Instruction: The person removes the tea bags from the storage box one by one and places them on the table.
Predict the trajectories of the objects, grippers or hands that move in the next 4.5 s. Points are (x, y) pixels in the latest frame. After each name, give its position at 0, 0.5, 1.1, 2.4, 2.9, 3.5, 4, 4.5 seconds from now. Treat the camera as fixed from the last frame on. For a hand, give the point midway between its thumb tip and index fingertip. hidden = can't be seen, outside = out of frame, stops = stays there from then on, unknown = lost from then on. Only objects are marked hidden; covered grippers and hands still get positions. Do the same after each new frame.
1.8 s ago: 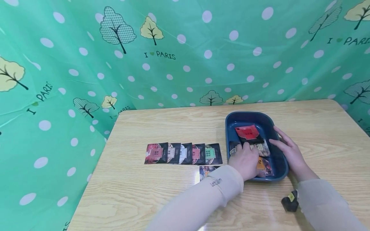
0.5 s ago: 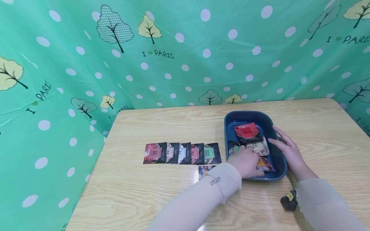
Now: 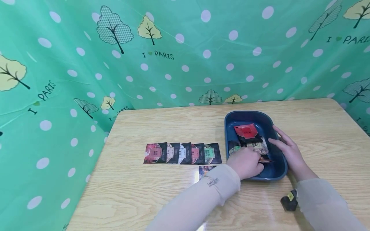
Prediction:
orange-label tea bag: (263, 160) (264, 158) (260, 159) (234, 152) (219, 156) (203, 170) (197, 178) (195, 179)
left hand: (258, 166) (263, 159) (259, 159) (228, 144) (213, 147) (196, 161) (191, 168) (189, 170)

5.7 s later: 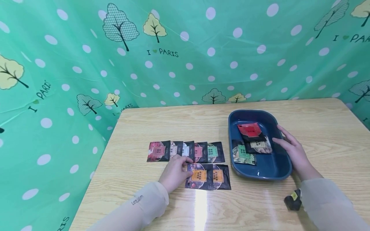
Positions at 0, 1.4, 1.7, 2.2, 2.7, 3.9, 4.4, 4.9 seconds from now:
green-label tea bag: (243, 153) (243, 153) (243, 153) (243, 153) (252, 159) (254, 158) (256, 157) (259, 152)
left hand: (191, 170) (222, 146) (234, 145) (247, 148) (253, 153) (249, 158) (251, 158) (255, 155)

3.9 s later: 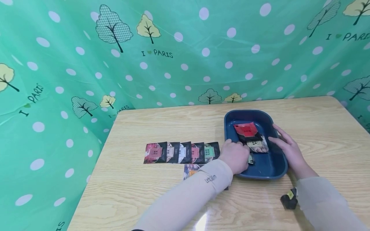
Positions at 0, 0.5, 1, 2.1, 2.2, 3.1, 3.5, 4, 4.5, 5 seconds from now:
green-label tea bag: (250, 158) (251, 157) (254, 152) (252, 159) (250, 156) (213, 155) (195, 161) (179, 172) (175, 177) (175, 177)
left hand: (246, 158) (247, 158) (251, 154) (254, 157) (251, 154) (208, 148) (188, 154) (175, 164) (171, 171) (169, 172)

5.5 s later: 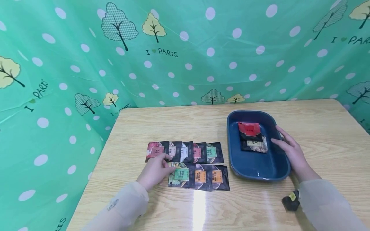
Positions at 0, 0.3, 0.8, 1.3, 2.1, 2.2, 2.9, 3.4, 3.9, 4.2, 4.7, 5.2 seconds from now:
beige-label tea bag: (254, 146) (254, 146) (254, 146) (254, 146) (254, 146) (254, 146) (263, 147) (263, 150) (264, 151) (264, 151) (265, 150) (267, 146)
left hand: (172, 165) (180, 160) (202, 155) (229, 142) (254, 145) (256, 145) (257, 152) (255, 155) (252, 154) (251, 154) (253, 152) (258, 149)

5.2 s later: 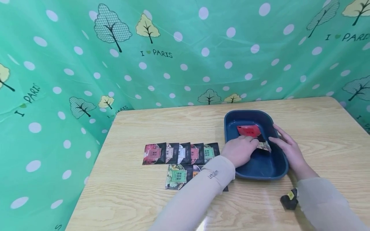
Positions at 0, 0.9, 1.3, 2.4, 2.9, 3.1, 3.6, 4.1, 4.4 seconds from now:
beige-label tea bag: (262, 146) (262, 142) (253, 140) (213, 142) (202, 154) (188, 160) (174, 165) (164, 167) (158, 169)
left hand: (255, 149) (256, 137) (247, 135) (204, 138) (193, 149) (188, 150) (172, 154) (160, 153) (159, 156)

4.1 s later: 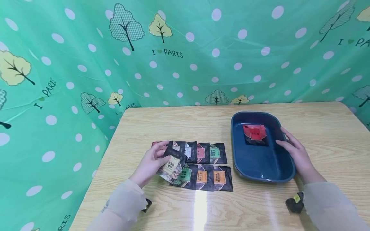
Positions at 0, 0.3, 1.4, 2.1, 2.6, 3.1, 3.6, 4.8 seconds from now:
beige-label tea bag: (171, 164) (165, 166) (169, 173) stops
left hand: (167, 150) (166, 154) (175, 166) (175, 167) (176, 167) (177, 165) (188, 153) (240, 143)

